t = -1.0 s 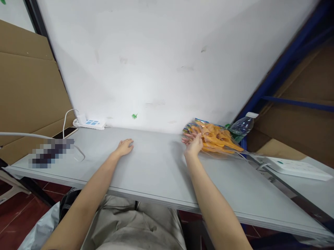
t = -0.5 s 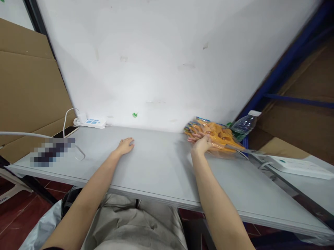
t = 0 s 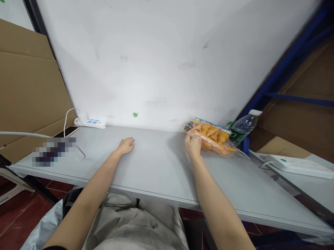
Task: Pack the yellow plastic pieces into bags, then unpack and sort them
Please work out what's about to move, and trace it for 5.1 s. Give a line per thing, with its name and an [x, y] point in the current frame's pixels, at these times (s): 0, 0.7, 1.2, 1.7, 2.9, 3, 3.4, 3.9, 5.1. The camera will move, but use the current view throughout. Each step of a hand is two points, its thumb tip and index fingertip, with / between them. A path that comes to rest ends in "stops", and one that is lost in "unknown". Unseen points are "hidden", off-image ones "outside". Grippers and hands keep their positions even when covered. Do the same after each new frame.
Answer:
clear plastic bag with colorful header: [211, 132] [153, 136] [150, 134] [150, 134] [151, 139] [150, 140] [149, 138] [146, 133] [152, 127]
bunch of yellow plastic horn pieces: [213, 134] [153, 136] [151, 133] [152, 133] [151, 138] [151, 138] [150, 137] [146, 135] [152, 131]
left hand: [134, 144]/[135, 140] [133, 142]/[134, 136] [139, 143]/[144, 135] [147, 142]/[152, 141] [136, 141]/[140, 139] [137, 141]/[141, 139] [135, 142]/[139, 136] [136, 134]/[138, 134] [149, 131]/[149, 132]
right hand: [187, 131]/[183, 136] [148, 145]/[144, 147] [141, 148]/[139, 140] [145, 143]/[146, 145] [154, 148]/[149, 136] [154, 150]/[149, 135] [148, 147]/[144, 139] [153, 134]/[149, 132] [159, 125]/[159, 126]

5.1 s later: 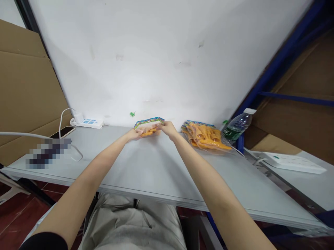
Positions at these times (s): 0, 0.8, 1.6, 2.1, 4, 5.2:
clear plastic bag with colorful header: [149, 127] [150, 110] [143, 142] [142, 141] [88, 131] [85, 135]
left hand: [145, 131]/[146, 132] [131, 110]/[134, 102] [134, 132]/[133, 135] [132, 130]/[131, 130] [102, 134]/[96, 127] unknown
right hand: [155, 124]/[155, 126] [166, 105]/[161, 100] [156, 131]/[158, 134] [157, 129]/[155, 130] [158, 134]/[155, 136] [156, 135]/[156, 133]

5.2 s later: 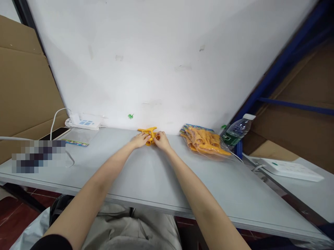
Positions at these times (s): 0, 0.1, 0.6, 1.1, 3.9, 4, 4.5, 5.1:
clear plastic bag with colorful header: [204, 137] [204, 137] [204, 137] [204, 137] [151, 134] [153, 135] [151, 125] [150, 120]
right hand: [155, 138]/[155, 136] [157, 139]/[156, 138] [155, 139]/[158, 136] [177, 133]/[173, 134] unknown

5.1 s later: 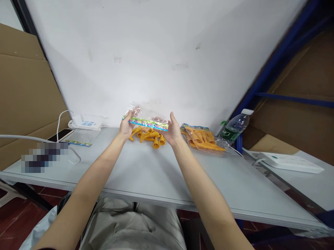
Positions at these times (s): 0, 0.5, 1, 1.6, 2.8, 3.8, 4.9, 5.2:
clear plastic bag with colorful header: [149, 119] [148, 122] [143, 139] [143, 137] [148, 137] [157, 127] [81, 137] [82, 137]
left hand: [132, 108]/[138, 106] [133, 127]/[133, 125] [132, 131]/[132, 134] [129, 128]/[125, 137] [138, 135]/[133, 123] [148, 145]/[161, 136] [81, 142]/[89, 139] [92, 139]/[90, 137]
right hand: [170, 109]/[156, 117] [159, 125]/[158, 125] [155, 135]/[155, 131] unknown

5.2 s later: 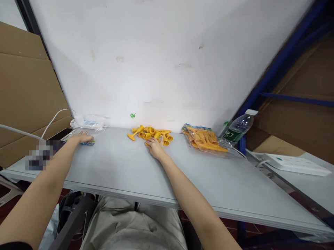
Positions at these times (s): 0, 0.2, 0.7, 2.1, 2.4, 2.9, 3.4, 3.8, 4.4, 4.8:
clear plastic bag with colorful header: [203, 137] [203, 137] [203, 137] [183, 127] [150, 131] [153, 130] [157, 134] [153, 133] [158, 126] [156, 110]
left hand: [93, 138]/[91, 136] [99, 138]/[97, 134] [98, 136]/[99, 132] [148, 131]/[151, 131] [132, 127]/[145, 130] [147, 129]/[147, 126] [147, 127]/[150, 130] [142, 128]/[144, 130] [147, 117]/[151, 120] [141, 99]/[146, 101]
right hand: [148, 145]/[144, 144] [149, 144]/[144, 143] [172, 131]/[169, 133] [187, 124]/[176, 129] [169, 128]/[164, 137] [173, 128]/[171, 129] [165, 137]/[166, 131] [161, 137]/[162, 132] [166, 122]/[167, 122] [175, 107]/[173, 104]

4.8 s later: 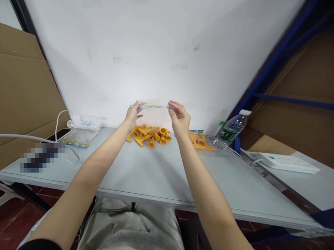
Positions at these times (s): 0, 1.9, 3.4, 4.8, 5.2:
clear plastic bag with colorful header: [152, 110] [138, 144] [150, 121] [83, 128] [81, 133]
left hand: [138, 100]/[143, 101] [118, 126]/[121, 130] [138, 135]/[149, 128] [93, 138]/[93, 133] [102, 136]/[103, 129]

